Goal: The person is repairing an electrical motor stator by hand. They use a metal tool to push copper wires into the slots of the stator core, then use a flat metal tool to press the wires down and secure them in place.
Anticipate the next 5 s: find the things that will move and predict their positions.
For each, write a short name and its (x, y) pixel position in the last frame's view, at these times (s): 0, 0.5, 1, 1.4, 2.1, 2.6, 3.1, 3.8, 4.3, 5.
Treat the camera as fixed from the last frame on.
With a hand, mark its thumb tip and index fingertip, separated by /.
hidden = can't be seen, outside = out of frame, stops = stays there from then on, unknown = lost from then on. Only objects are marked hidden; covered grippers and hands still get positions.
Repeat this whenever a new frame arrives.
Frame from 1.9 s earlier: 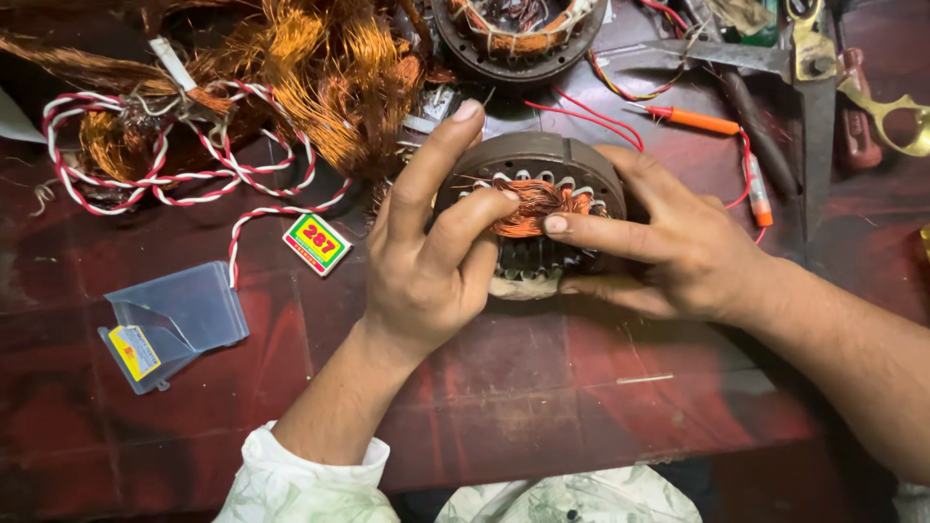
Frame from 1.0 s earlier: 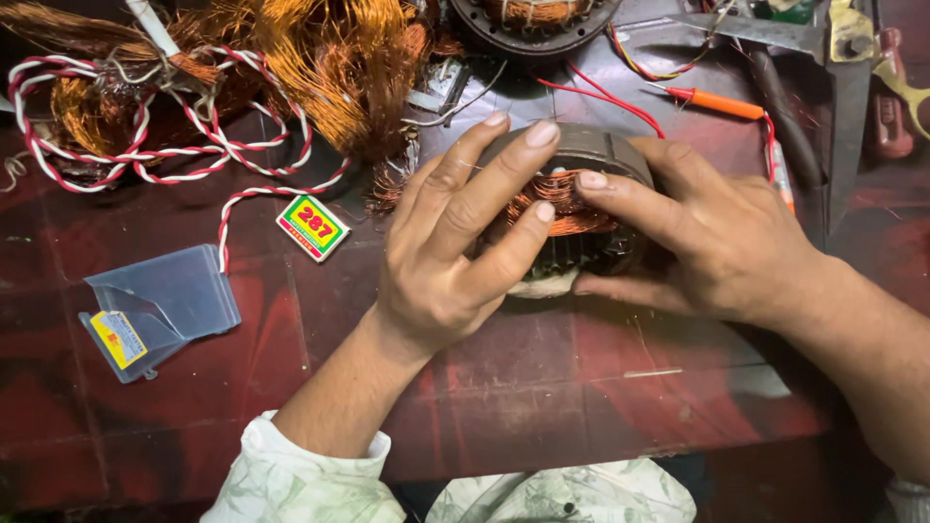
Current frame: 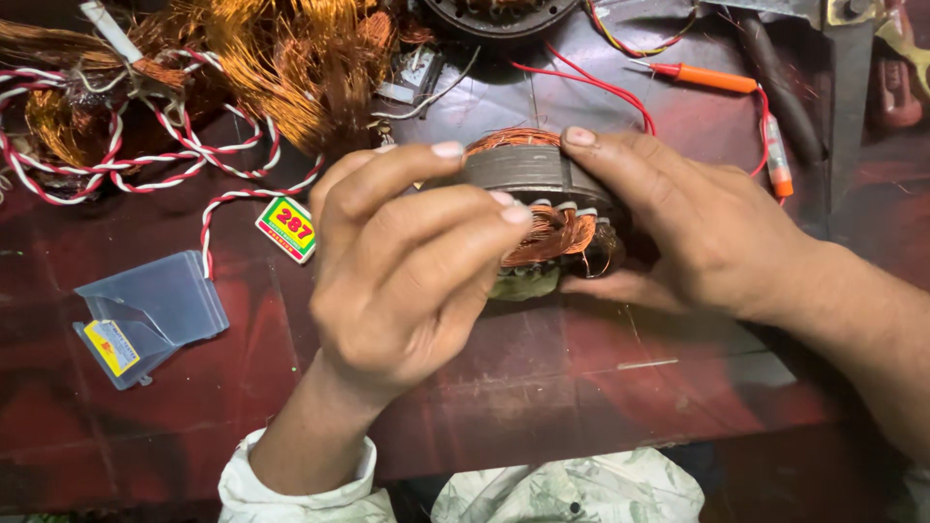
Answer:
motor stator with copper windings: (530, 200) (517, 208) (524, 207) (522, 209) (524, 202) (503, 216) (516, 214) (528, 219) (536, 222) (523, 210)
left hand: (514, 233)/(507, 213) (387, 207)/(338, 178) (484, 232)/(464, 188) (472, 229)/(444, 218) (542, 284)/(516, 262) (546, 284)/(393, 137) (525, 231)/(425, 160) (543, 247)/(430, 152) (538, 242)/(435, 165) (514, 231)/(435, 148)
right hand: (577, 290)/(587, 132) (582, 292)/(585, 135) (576, 290)/(584, 131) (573, 291)/(576, 145) (575, 287)/(587, 134) (574, 292)/(570, 157) (618, 236)/(613, 203) (619, 225)/(621, 206) (608, 221)/(650, 206) (634, 219)/(643, 183)

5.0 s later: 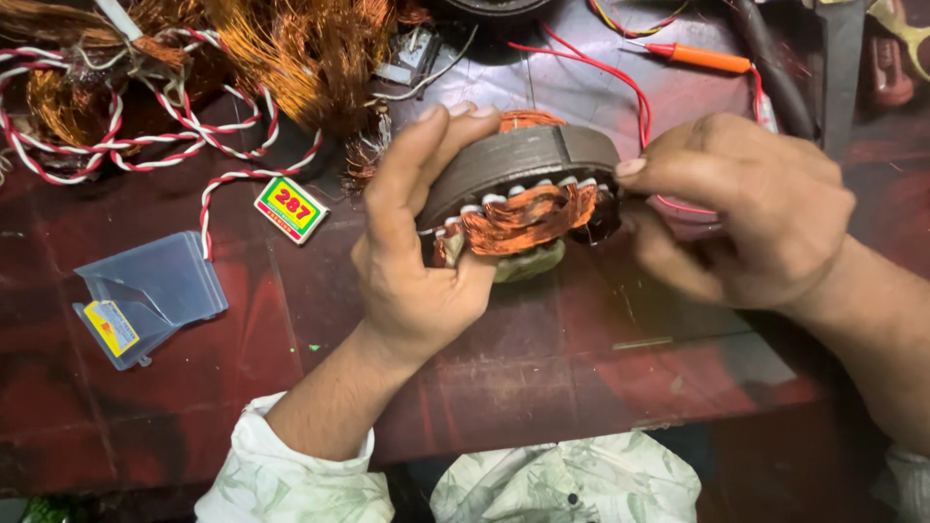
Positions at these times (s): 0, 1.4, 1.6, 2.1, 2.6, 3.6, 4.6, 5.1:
motor stator with copper windings: (520, 189) (519, 257) (524, 246) (541, 206) stops
left hand: (511, 211)/(431, 124) (516, 235)/(382, 116) (490, 204)/(373, 110) (475, 237)/(502, 212) (543, 304)/(512, 219) (561, 312)/(523, 225) (571, 317)/(527, 227) (563, 313)/(518, 226)
right hand: (631, 198)/(640, 160) (599, 364)/(535, 235) (579, 356)/(523, 237) (570, 328)/(533, 214) (582, 323)/(567, 212) (601, 217)/(631, 205) (609, 221)/(638, 208) (633, 213)/(655, 182)

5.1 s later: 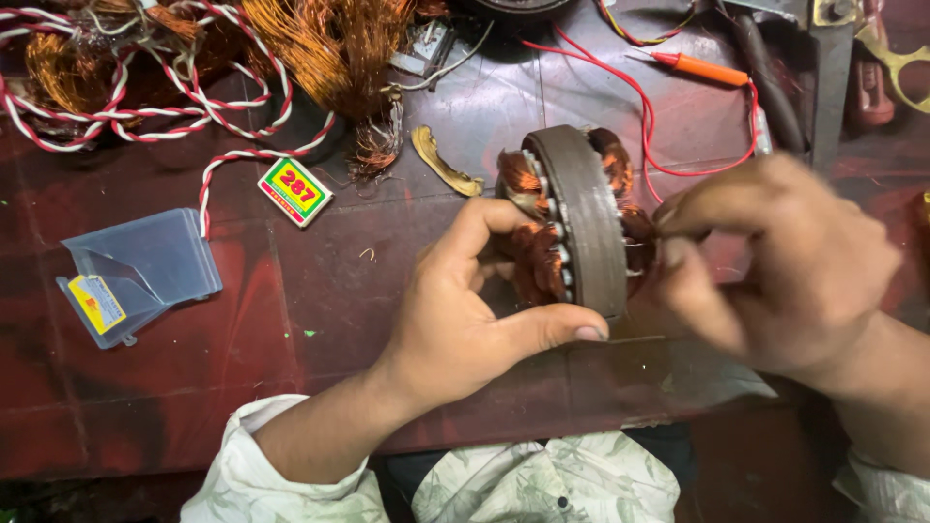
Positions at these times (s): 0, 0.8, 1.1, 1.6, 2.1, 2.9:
motor stator with copper windings: (574, 218) (541, 221) (546, 212) (585, 180) (474, 231) (480, 224)
left hand: (589, 328)/(545, 236) (558, 326)/(513, 264) (555, 332)/(510, 253) (333, 341)/(416, 123) (452, 297)/(354, 121) (479, 254)/(335, 113)
right hand: (668, 231)/(695, 202) (588, 332)/(588, 267) (580, 338)/(587, 244) (608, 304)/(593, 260) (553, 281)/(510, 262) (771, 202)/(769, 173)

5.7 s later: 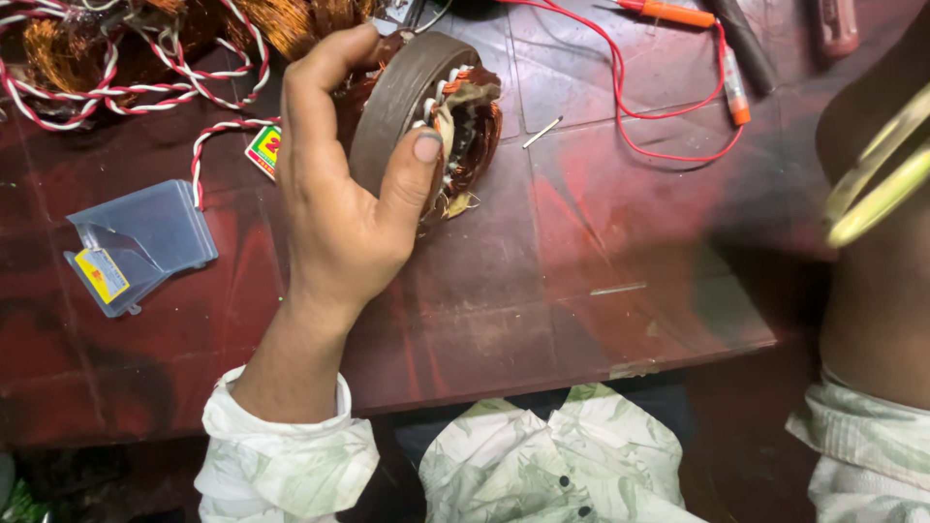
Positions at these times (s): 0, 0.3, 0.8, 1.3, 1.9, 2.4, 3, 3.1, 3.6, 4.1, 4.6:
motor stator with copper windings: (424, 128) (416, 133) (421, 138) (411, 139) (407, 137) (400, 130) (391, 128) (390, 126) (392, 127) (392, 138) (425, 147)
large brass-handled scissors: (879, 167) (692, 170) (636, 183) (634, 188) (637, 181) (621, 188) (625, 180) (626, 179) (620, 197) (592, 177) (652, 166)
left hand: (435, 136)/(355, 50) (415, 130)/(349, 57) (443, 149)/(378, 78) (403, 126)/(360, 74) (392, 115)/(349, 64) (333, 82)/(335, 55) (315, 75)/(332, 54) (308, 72)/(328, 50) (310, 83)/(331, 55) (319, 96)/(327, 66) (435, 160)/(389, 94)
right hand: (769, 87)/(760, 36) (662, 153)/(639, 106) (566, 214)/(516, 176) (565, 220)/(515, 181) (570, 223)/(515, 182) (546, 215)/(502, 176) (536, 203)/(504, 178) (540, 206)/(505, 179) (528, 218)/(502, 186) (511, 209)/(467, 166) (572, 215)/(522, 177)

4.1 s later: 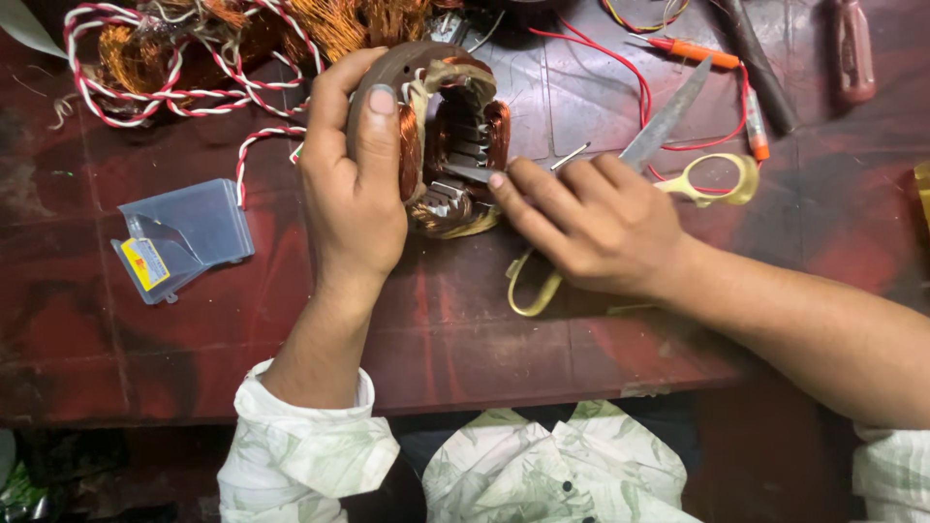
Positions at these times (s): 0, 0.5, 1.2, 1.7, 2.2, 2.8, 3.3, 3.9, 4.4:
motor stator with copper windings: (436, 138) (465, 145) (459, 139) (444, 132) (444, 133) (441, 129) (451, 128) (471, 122) (474, 117)
large brass-handled scissors: (618, 186) (678, 177) (661, 199) (650, 201) (644, 192) (657, 206) (624, 180) (639, 182) (644, 186)
left hand: (377, 95)/(384, 70) (477, 158)/(442, 97) (463, 143)/(431, 85) (386, 86)/(394, 63) (363, 79)/(386, 65) (360, 82)/(383, 68) (381, 86)/(395, 63) (479, 137)/(444, 77) (461, 129)/(434, 70)
right hand: (539, 213)/(501, 169) (597, 220)/(552, 182) (586, 217)/(550, 181) (573, 228)/(539, 181) (570, 229)/(534, 180) (573, 234)/(539, 187) (540, 203)/(508, 159) (563, 216)/(525, 173) (561, 213)/(528, 171)

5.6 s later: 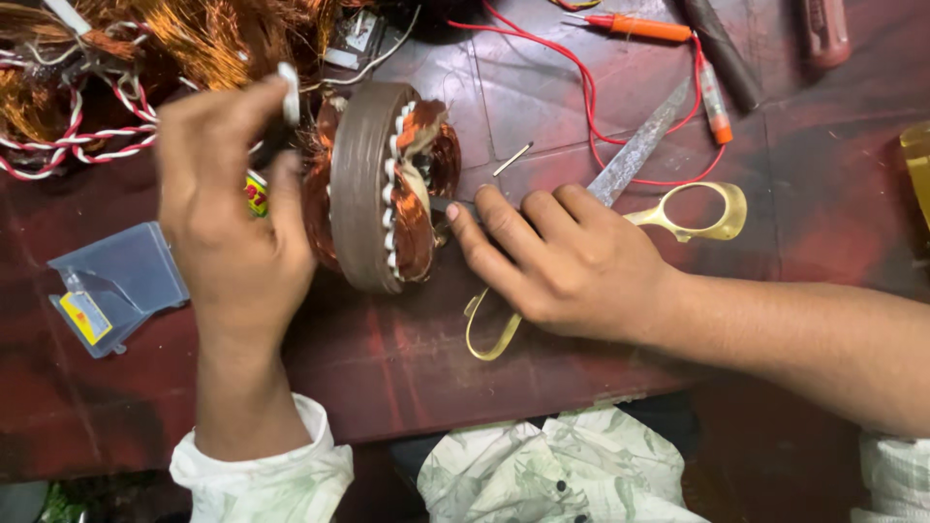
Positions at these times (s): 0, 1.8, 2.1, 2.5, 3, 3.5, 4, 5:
motor stator with copper windings: (384, 186) (394, 175) (397, 172) (397, 172) (385, 163) (370, 161) (367, 150) (390, 209)
large brass-handled scissors: (589, 215) (608, 220) (608, 216) (609, 215) (603, 221) (609, 218) (616, 215) (621, 204)
left hand: (279, 166)/(268, 106) (394, 66)/(383, 70) (403, 78)/(389, 64) (397, 80)/(389, 70) (364, 59)/(378, 72) (340, 43)/(363, 73) (323, 36)/(351, 63) (366, 257)/(357, 95)
right hand: (503, 251)/(465, 205) (523, 232)/(486, 199) (527, 238)/(488, 199) (529, 245)/(489, 204) (530, 239)/(490, 201) (532, 252)/(487, 206) (531, 250)/(488, 203) (537, 244)/(489, 205)

